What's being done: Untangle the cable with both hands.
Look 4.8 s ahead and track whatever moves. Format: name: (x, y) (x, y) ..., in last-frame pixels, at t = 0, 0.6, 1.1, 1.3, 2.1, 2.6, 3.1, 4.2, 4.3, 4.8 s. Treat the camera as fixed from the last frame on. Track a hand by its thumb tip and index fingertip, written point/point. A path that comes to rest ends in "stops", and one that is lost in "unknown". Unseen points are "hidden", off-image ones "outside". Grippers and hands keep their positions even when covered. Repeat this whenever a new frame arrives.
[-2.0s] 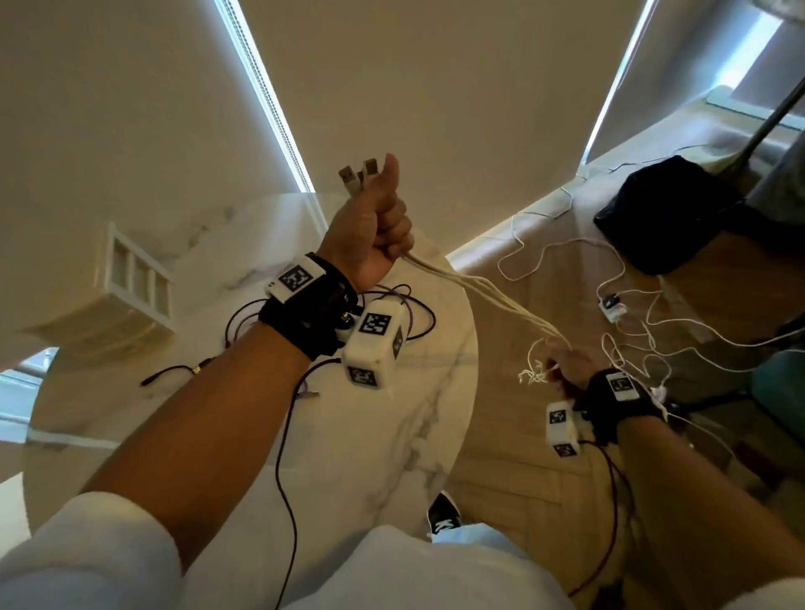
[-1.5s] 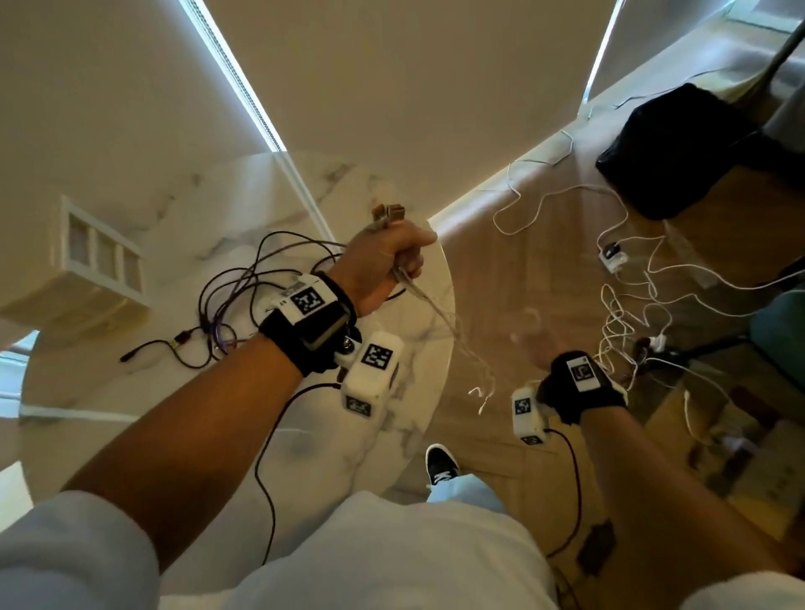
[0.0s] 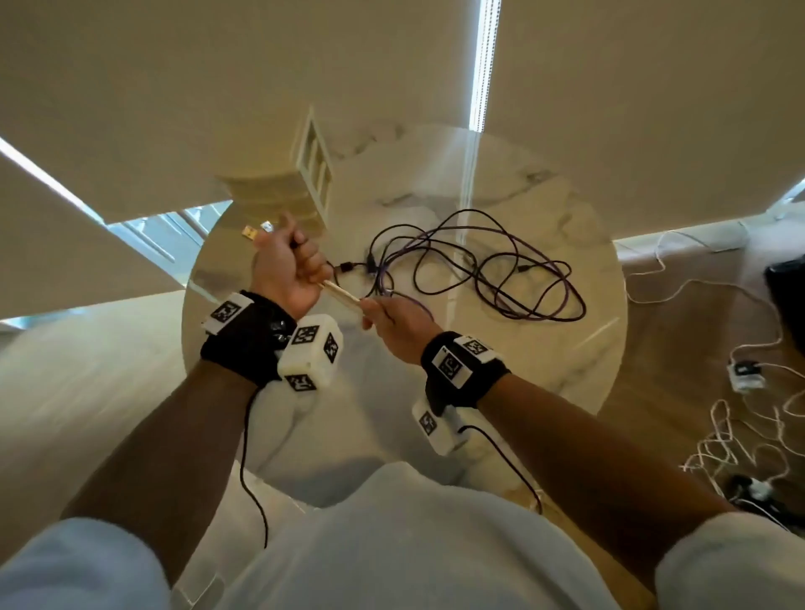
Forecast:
bunch of white cables: (352, 299) (356, 380) (343, 387) (339, 381) (368, 359) (356, 359) (373, 350) (352, 341) (353, 336) (322, 329)
black USB cable: (459, 252) (459, 252) (440, 241) (431, 243) (370, 232) (371, 253) (381, 244) (365, 217) (374, 199) (370, 162)
left hand: (286, 212)/(294, 241) (220, 255)/(229, 278) (230, 270)/(234, 283) (231, 265)/(234, 280) (307, 222)/(314, 225) (333, 239)/(320, 220) (345, 199)/(332, 197) (262, 80)/(282, 103) (238, 65)/(262, 83) (204, 38)/(230, 49)
right hand: (362, 300)/(364, 327) (397, 299)/(417, 282) (343, 254)/(347, 250) (339, 253)/(340, 258) (376, 216)/(397, 199) (313, 198)/(299, 192) (321, 164)/(307, 162) (375, 242)/(356, 232) (392, 248)/(389, 247) (375, 237)/(377, 248)

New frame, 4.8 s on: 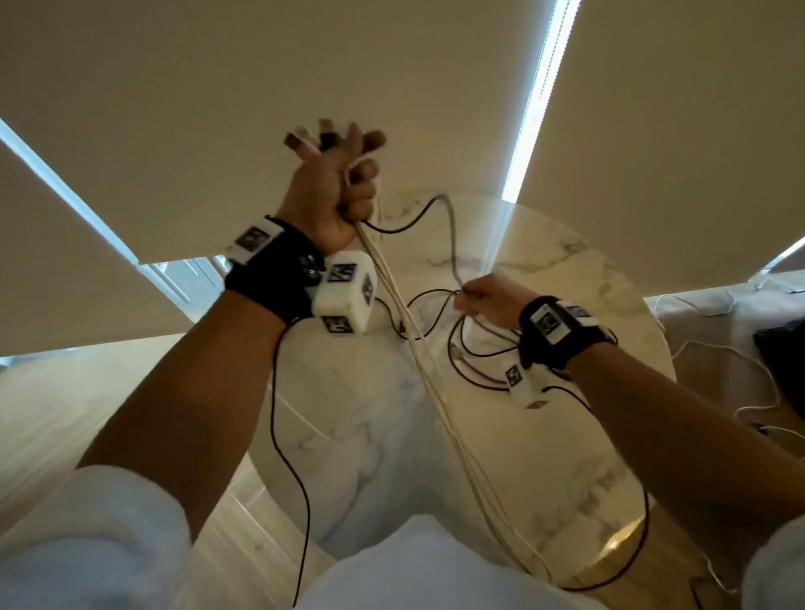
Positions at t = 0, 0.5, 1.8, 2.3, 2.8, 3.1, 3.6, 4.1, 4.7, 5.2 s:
bunch of white cables: (435, 396) (436, 412) (517, 432) (618, 404) (700, 396) (734, 402) (765, 421) (709, 450) (704, 434) (718, 427)
black USB cable: (450, 233) (453, 229) (631, 294) (662, 349) (705, 392) (750, 413) (764, 440) (706, 456) (707, 450) (719, 436)
left hand: (359, 132)/(384, 143) (437, 199)/(455, 214) (511, 220)/(521, 238) (622, 235)/(646, 255) (639, 231)/(670, 239) (691, 263)/(732, 287) (746, 306)/(786, 322) (715, 358)/(735, 365) (718, 343)/(741, 359) (727, 334)/(745, 343)
right hand: (456, 302)/(457, 313) (455, 250)/(449, 229) (656, 218)/(694, 217) (560, 332)/(581, 358) (679, 400)/(668, 434) (710, 421)/(698, 467) (744, 458)/(749, 458) (750, 336)/(731, 318) (738, 320)/(739, 299) (755, 311)/(719, 280)

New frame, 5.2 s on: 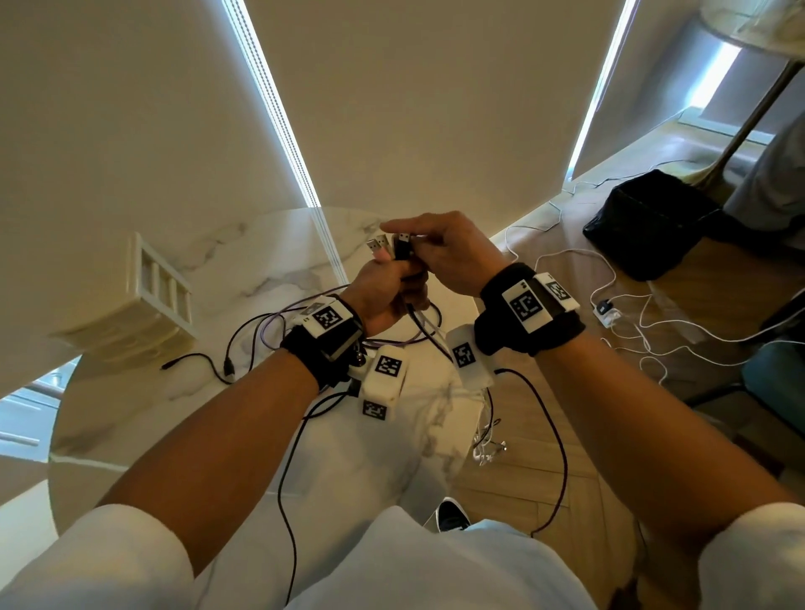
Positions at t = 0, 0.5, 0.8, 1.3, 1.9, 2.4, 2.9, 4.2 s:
bunch of white cables: (440, 342) (330, 280) (229, 346) (167, 419) (232, 474) (252, 450) (261, 448) (225, 429)
black USB cable: (440, 350) (330, 284) (231, 351) (169, 424) (275, 452) (298, 438) (296, 434) (260, 424)
purple cable: (264, 327) (264, 327) (264, 327) (264, 327) (312, 288) (269, 293) (276, 296) (136, 326)
left hand: (420, 264)/(423, 268) (246, 200)/(261, 249) (117, 284)/(135, 330) (21, 390)/(29, 428) (44, 401)/(45, 417) (137, 359)/(119, 353) (159, 322)/(159, 312) outside/(2, 283)
right hand: (418, 240)/(380, 227) (331, 292)/(334, 309) (247, 345)/(265, 373) (198, 418)/(213, 439) (259, 388)/(280, 375) (144, 332)/(132, 341) (133, 302)/(110, 286) (192, 330)/(196, 334)

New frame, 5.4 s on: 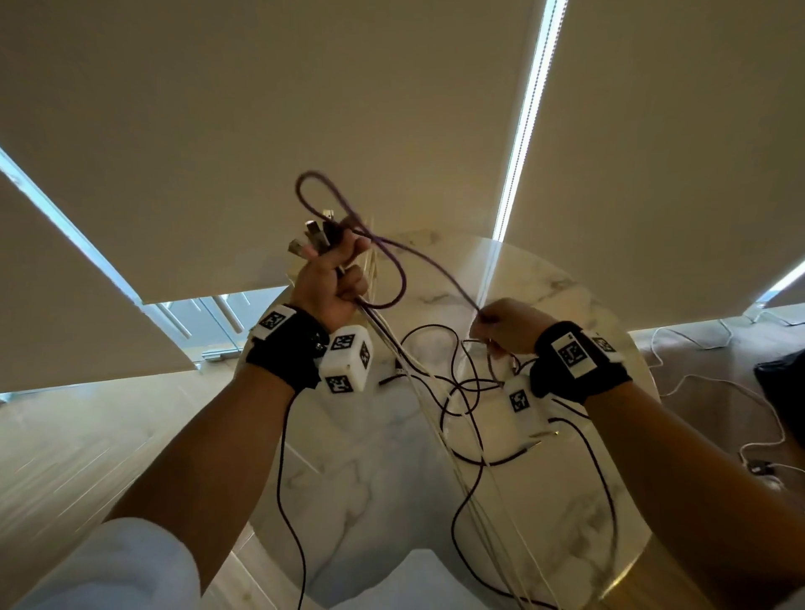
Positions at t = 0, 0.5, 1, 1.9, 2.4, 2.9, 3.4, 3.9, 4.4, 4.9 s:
bunch of white cables: (443, 440) (483, 479) (516, 515) (726, 373) (718, 419) (585, 453) (446, 488) (390, 484) (385, 469) (384, 477)
black USB cable: (479, 453) (489, 492) (501, 499) (725, 378) (717, 424) (584, 464) (442, 506) (396, 512) (400, 506) (394, 514)
purple cable: (421, 255) (500, 124) (598, 287) (718, 370) (712, 410) (595, 457) (468, 509) (415, 511) (417, 505) (412, 511)
thin black USB cable: (440, 333) (440, 333) (440, 333) (440, 333) (440, 333) (440, 333) (440, 333) (447, 328) (455, 330) (466, 333)
left hand: (353, 239)/(361, 227) (447, 304)/(459, 311) (449, 290)/(465, 298) (751, 287)/(772, 311) (738, 313)/(757, 338) (530, 328)/(542, 345) (376, 362)/(387, 367) (314, 374)/(327, 377) (335, 372)/(331, 370) (328, 372)/(323, 372)
right hand: (474, 329)/(476, 341) (515, 204)/(495, 213) (641, 258)/(668, 257) (676, 383)/(696, 406) (695, 446)/(698, 441) (505, 305)/(508, 329) (392, 312)/(375, 322) (411, 367)/(394, 357) (415, 366)/(403, 364) (420, 368)/(416, 356)

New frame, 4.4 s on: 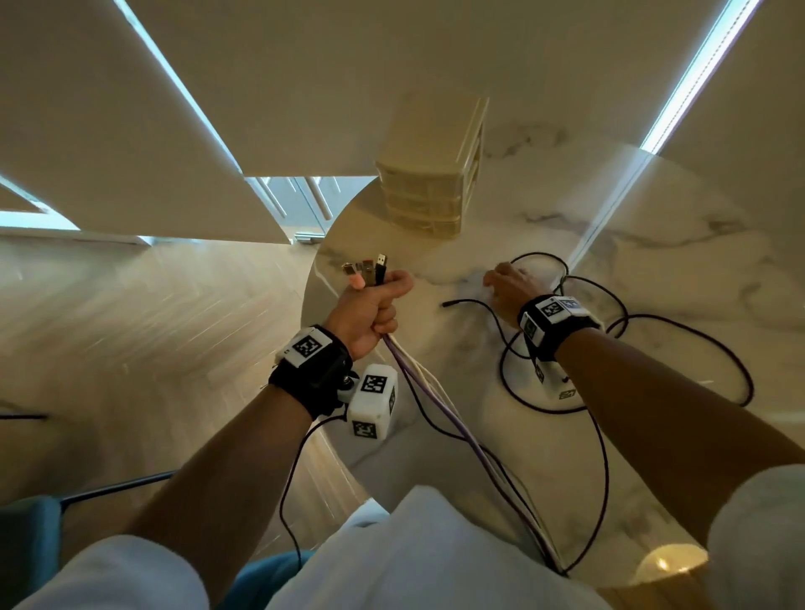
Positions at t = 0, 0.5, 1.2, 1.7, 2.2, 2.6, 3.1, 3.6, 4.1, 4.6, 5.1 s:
bunch of white cables: (443, 396) (439, 404) (509, 400) (527, 441) (560, 466) (569, 468) (544, 461) (583, 464) (587, 466) (597, 458) (779, 532)
black USB cable: (450, 435) (442, 441) (503, 427) (509, 433) (546, 450) (575, 494) (553, 449) (592, 452) (593, 453) (608, 443) (792, 558)
purple cable: (468, 440) (461, 444) (506, 407) (535, 442) (566, 468) (572, 454) (548, 447) (584, 442) (584, 442) (603, 469) outside
thin black USB cable: (560, 262) (573, 267) (523, 358) (552, 356) (589, 366) (569, 336) (655, 266) (724, 219) (724, 204) outside outside
left hand: (408, 284)/(404, 281) (400, 283)/(395, 282) (487, 282)/(487, 265) (507, 255)/(516, 266) (557, 260)/(568, 258) (541, 165)/(552, 209) (576, 227)/(589, 226) (620, 195)/(617, 214) (635, 186)/(649, 208) (660, 157)/(681, 179) outside
right hand: (499, 293)/(486, 287) (504, 297)/(503, 282) (506, 282)/(489, 265) (528, 247)/(526, 207) (558, 216)/(540, 165) (551, 345)/(537, 339) (693, 236)/(666, 245) (742, 161)/(709, 150) (689, 197)/(694, 160) outside outside

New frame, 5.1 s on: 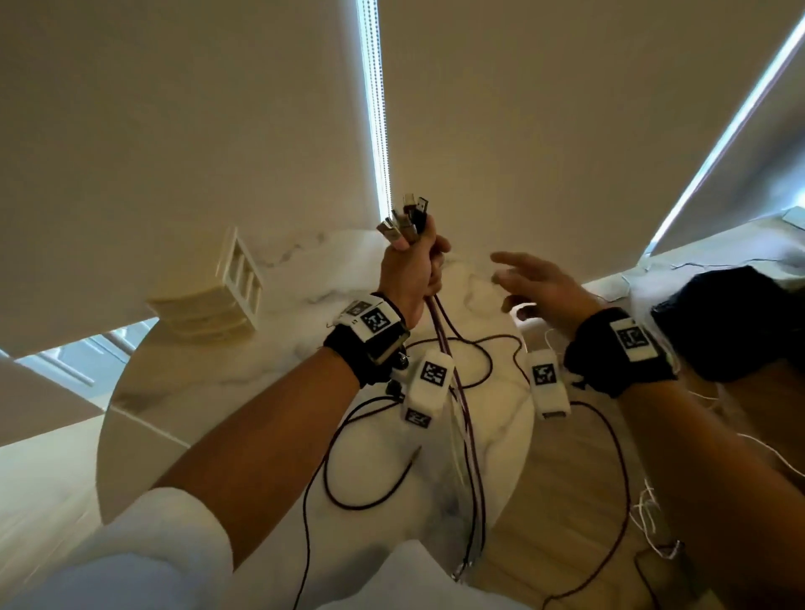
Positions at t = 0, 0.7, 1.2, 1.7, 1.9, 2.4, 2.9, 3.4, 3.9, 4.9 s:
bunch of white cables: (457, 440) (568, 338) (521, 375) (539, 437) (540, 438) (370, 330) (379, 499) (377, 544) (366, 517) (333, 475)
black USB cable: (468, 453) (560, 347) (518, 380) hidden hidden hidden (348, 485) (382, 496) (365, 494) (347, 463)
purple cable: (470, 428) (561, 345) (514, 368) (498, 378) (493, 346) (368, 326) (366, 472) (383, 513) (349, 486) (340, 465)
thin black USB cable: (491, 340) (563, 350) (525, 384) (566, 436) (565, 423) (425, 377) (387, 441) (398, 468) (396, 463) (340, 430)
thick black braided cable: (352, 421) (352, 421) (352, 421) (352, 421) (352, 421) (352, 421) (352, 421) (378, 397) (381, 343) (371, 343)
left hand: (431, 219)/(444, 249) (520, 246)/(511, 290) (493, 255)/(491, 290) (496, 286)/(505, 290) (495, 272)/(504, 275) (340, 261)/(360, 281) (276, 377)/(294, 385) (293, 389)/(315, 408) (314, 412)/(320, 393) (248, 328)/(261, 348)
right hand: (494, 270)/(491, 258) (590, 341)/(587, 341) (529, 303)/(509, 296) (467, 231)/(464, 256) (459, 227)/(459, 252) (379, 331)/(370, 349) (388, 422)/(386, 427) (400, 436)/(399, 435) (299, 365)/(288, 362) (288, 386)/(281, 380)

